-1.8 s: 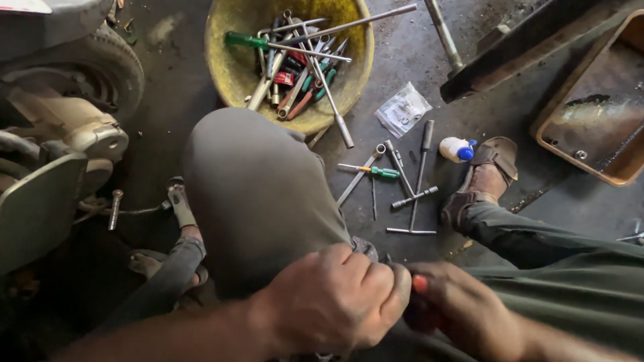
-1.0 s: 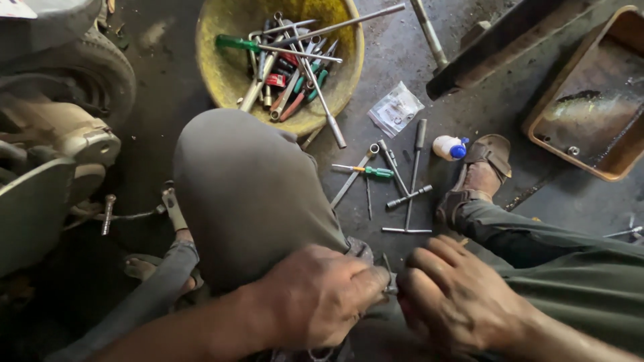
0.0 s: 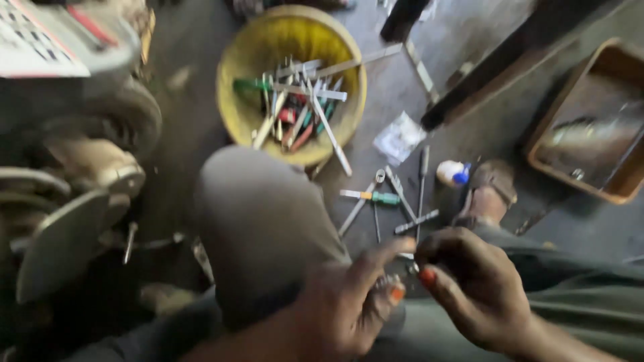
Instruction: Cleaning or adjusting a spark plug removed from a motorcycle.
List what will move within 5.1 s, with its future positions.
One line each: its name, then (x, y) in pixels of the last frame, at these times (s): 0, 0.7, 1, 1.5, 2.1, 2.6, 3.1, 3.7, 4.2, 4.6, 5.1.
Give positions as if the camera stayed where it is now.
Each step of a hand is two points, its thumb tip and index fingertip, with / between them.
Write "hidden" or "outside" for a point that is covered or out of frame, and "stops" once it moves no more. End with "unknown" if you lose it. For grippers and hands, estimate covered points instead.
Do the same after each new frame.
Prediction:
small metal spark plug: (404, 273) (406, 319) (418, 332) (405, 330) (402, 326) (407, 327) (393, 325) (398, 350) (392, 359) outside outside
left hand: (398, 297)/(405, 254) (410, 349)/(412, 326) outside/(411, 331) (408, 345)/(420, 316) (404, 341)/(418, 314) (407, 350)/(407, 333) (398, 347)/(395, 330) outside/(406, 359) outside outside outside
right hand: (413, 283)/(414, 264) (416, 328)/(396, 326) (429, 333)/(393, 335) (410, 325)/(381, 340) (407, 326)/(379, 337) (410, 331)/(378, 345) (398, 328)/(367, 333) (399, 353)/outside outside outside outside

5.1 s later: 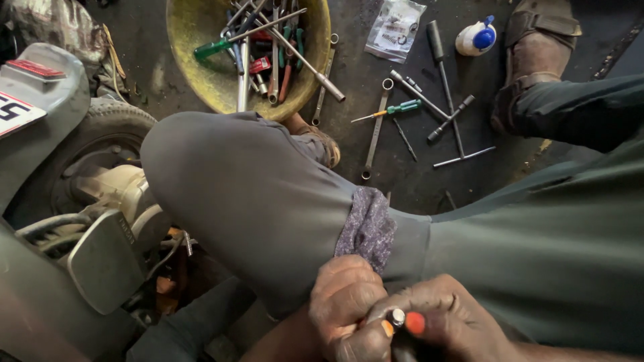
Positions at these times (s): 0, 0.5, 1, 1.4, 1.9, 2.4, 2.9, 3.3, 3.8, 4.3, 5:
small metal spark plug: (396, 318) (397, 323) (399, 335) (399, 334) (395, 325) (393, 333) (394, 289) (392, 271) (387, 256) (376, 268) (380, 288)
left hand: (395, 320)/(367, 325) (394, 328)/(368, 329) (404, 334)/(382, 328) (402, 322)/(392, 331) (399, 324)/(375, 326) (407, 351)/(383, 337) (402, 316)/(386, 300) (387, 284)/(405, 263) (383, 269)/(393, 271) (369, 279)/(389, 274) (372, 296)/(386, 278)
right hand: (410, 317)/(377, 337) (406, 321)/(378, 341) (419, 330)/(374, 346) (405, 335)/(373, 343) (409, 324)/(376, 338) (411, 332)/(376, 349) (405, 293)/(370, 288) (400, 277)/(375, 261) (398, 266)/(375, 247) (387, 281)/(368, 254) (392, 288)/(369, 274)

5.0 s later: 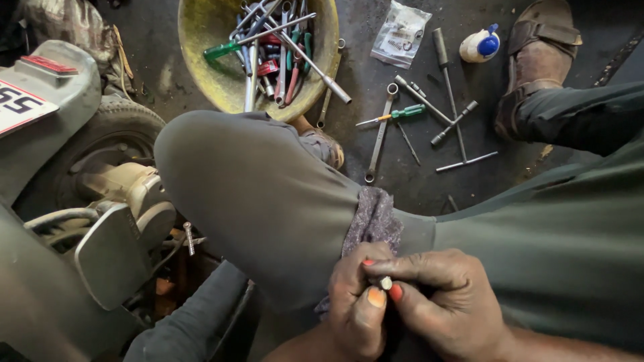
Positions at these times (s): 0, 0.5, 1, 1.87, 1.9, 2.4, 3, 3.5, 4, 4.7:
small metal spark plug: (385, 284) (383, 324) (399, 334) (401, 282) (403, 284) (408, 293) (416, 296) (425, 298) (410, 287) (425, 300)
left hand: (379, 291)/(392, 274) (377, 320)/(377, 300) (385, 344)/(379, 319) (397, 302)/(388, 280) (397, 302)/(386, 282) (394, 310)/(380, 300) (402, 309)/(382, 306) (402, 306)/(397, 288) (395, 301)/(381, 290) (419, 318)/(386, 311)
right hand: (397, 284)/(375, 271) (401, 317)/(379, 304) (422, 333)/(407, 321) (432, 290)/(433, 265) (432, 290)/(433, 265) (433, 298)/(422, 274) (441, 309)/(423, 285) (447, 306)/(442, 309) (428, 302)/(417, 280) (441, 301)/(444, 291)

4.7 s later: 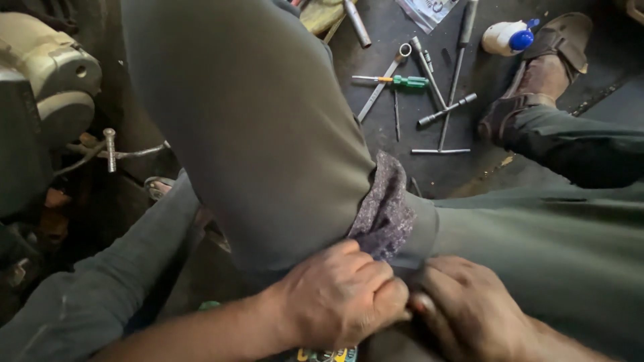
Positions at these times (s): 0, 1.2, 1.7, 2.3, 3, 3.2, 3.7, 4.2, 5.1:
small metal spark plug: (410, 305) (410, 299) (417, 300) (425, 291) (416, 292) (411, 295) (419, 298) (422, 276) (390, 261)
left hand: (410, 324)/(376, 309) (404, 311)/(376, 303) (413, 317)/(371, 304) (420, 313)/(378, 295) (404, 302)/(375, 298) (397, 310)/(377, 299) (405, 310)/(376, 300) (410, 309)/(392, 291) (381, 280)/(383, 236)
right hand: (415, 306)/(423, 298) (423, 296)/(427, 284) (430, 311)/(428, 296) (429, 301)/(427, 302) (431, 298)/(430, 274) (430, 296)/(428, 277) (427, 312)/(427, 296) (441, 297)/(424, 279) (410, 276)/(414, 257)

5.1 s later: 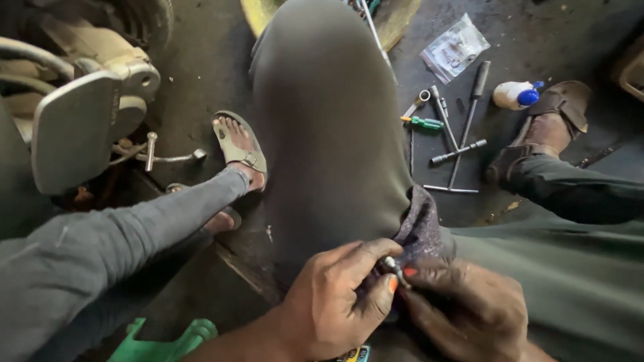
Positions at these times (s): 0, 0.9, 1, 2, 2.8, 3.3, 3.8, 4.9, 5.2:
small metal spark plug: (395, 270) (393, 283) (392, 287) (396, 298) (392, 298) (389, 299) stops
purple speckled rag: (421, 227) (421, 227) (421, 227) (424, 225) (414, 227) (403, 229) (403, 227) (408, 226) (409, 226)
left hand: (389, 283)/(395, 247) (384, 296)/(399, 252) (385, 295)/(401, 252) (383, 320)/(409, 261) (377, 319)/(400, 259) (383, 325)/(396, 265) (374, 318)/(395, 267) stops
right hand: (408, 289)/(415, 271) (404, 313)/(409, 296) (408, 314)/(409, 300) (407, 306)/(415, 295) (401, 309)/(415, 296) (398, 313)/(409, 301) (388, 311)/(404, 296) (393, 305)/(405, 294) (395, 303)/(409, 295)

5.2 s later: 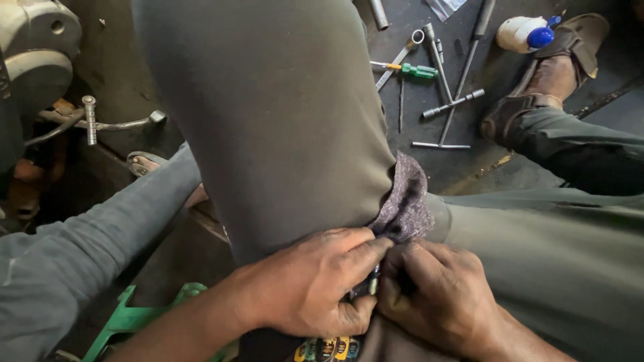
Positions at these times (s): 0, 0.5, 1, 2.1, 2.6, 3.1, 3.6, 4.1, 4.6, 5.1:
small metal spark plug: (374, 278) (375, 275) (396, 95) (362, 122) (398, 170) (391, 171) (399, 174) (401, 184) (410, 195) (395, 186)
purple speckled rag: (404, 203) (424, 227) (415, 194) (442, 105) stops
thin metal pick: (401, 106) (401, 106) (401, 106) (389, 96) (407, 206) (434, 195) (427, 194) (420, 202) (417, 214) (428, 201)
left hand: (365, 300)/(387, 240) (360, 308)/(394, 246) (401, 142)/(409, 54) (366, 133)/(383, 107) (396, 184)/(399, 168) (389, 185)/(385, 160) (392, 189)/(389, 165) (390, 199)/(391, 173) (394, 209)/(397, 184) (387, 201)/(387, 177)
right hand: (385, 278)/(401, 271) (406, 276)/(408, 244) (365, 250)/(365, 224) (396, 117)/(405, 110) (424, 223)/(407, 188) (444, 211)/(445, 177) (439, 215)/(434, 178) (439, 220)/(430, 192) (438, 229)/(423, 206) (440, 217)/(434, 184)

